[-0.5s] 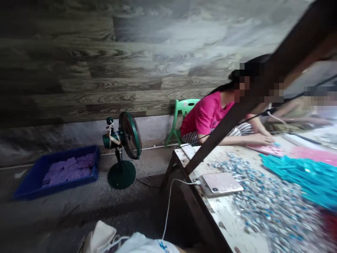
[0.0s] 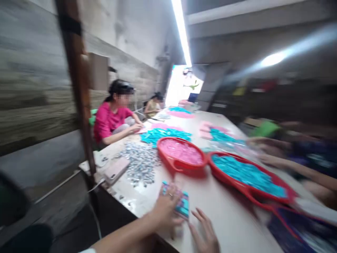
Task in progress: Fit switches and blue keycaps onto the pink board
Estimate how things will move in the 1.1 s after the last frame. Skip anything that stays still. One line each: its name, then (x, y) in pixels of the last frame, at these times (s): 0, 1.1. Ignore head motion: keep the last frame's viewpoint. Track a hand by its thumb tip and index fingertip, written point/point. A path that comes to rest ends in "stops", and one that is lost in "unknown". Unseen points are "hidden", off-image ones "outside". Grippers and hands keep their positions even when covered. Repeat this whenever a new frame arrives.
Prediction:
pink keyboard board: (175, 200) (194, 220)
left hand: (186, 224)/(184, 193) (188, 229)/(195, 201)

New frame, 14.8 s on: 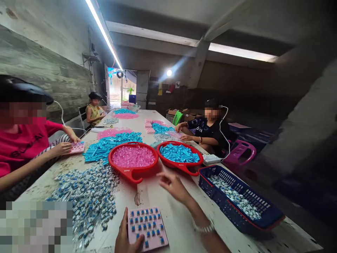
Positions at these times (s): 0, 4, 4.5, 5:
pink keyboard board: (147, 228) (142, 231) (151, 231) (149, 246)
left hand: (138, 230)/(125, 208) (128, 235)/(125, 219) (142, 228)/(146, 215) (149, 243)/(143, 249)
right hand: (159, 181)/(155, 176) (170, 230)/(169, 228) (159, 232)/(157, 222) (207, 233)/(214, 235)

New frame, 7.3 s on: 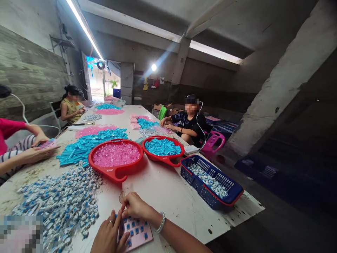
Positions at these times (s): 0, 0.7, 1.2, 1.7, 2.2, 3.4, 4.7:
pink keyboard board: (135, 231) (135, 229) (136, 229) (137, 231) (136, 226) (132, 222) hidden
left hand: (121, 230)/(120, 214) (122, 233)/(120, 214) (124, 234)/(120, 213) (126, 239)/(120, 215) (131, 243)/(126, 213) (123, 234)/(120, 212) unknown
right hand: (120, 219)/(119, 212) (122, 219)/(120, 214) (120, 222)/(121, 214) (121, 221)/(119, 215) (140, 211)/(135, 207) (157, 216)/(155, 213) (149, 215)/(146, 214)

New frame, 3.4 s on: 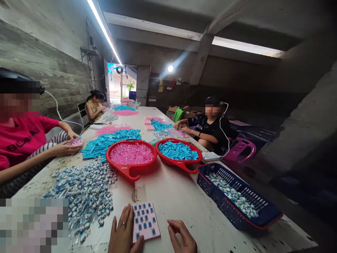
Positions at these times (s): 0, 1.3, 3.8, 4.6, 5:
pink keyboard board: (144, 221) hidden hidden (135, 229) (135, 229)
right hand: (171, 221)/(168, 218) (162, 218)/(158, 217) (163, 205)/(163, 195) (148, 201)/(150, 185) (150, 199)/(152, 187)

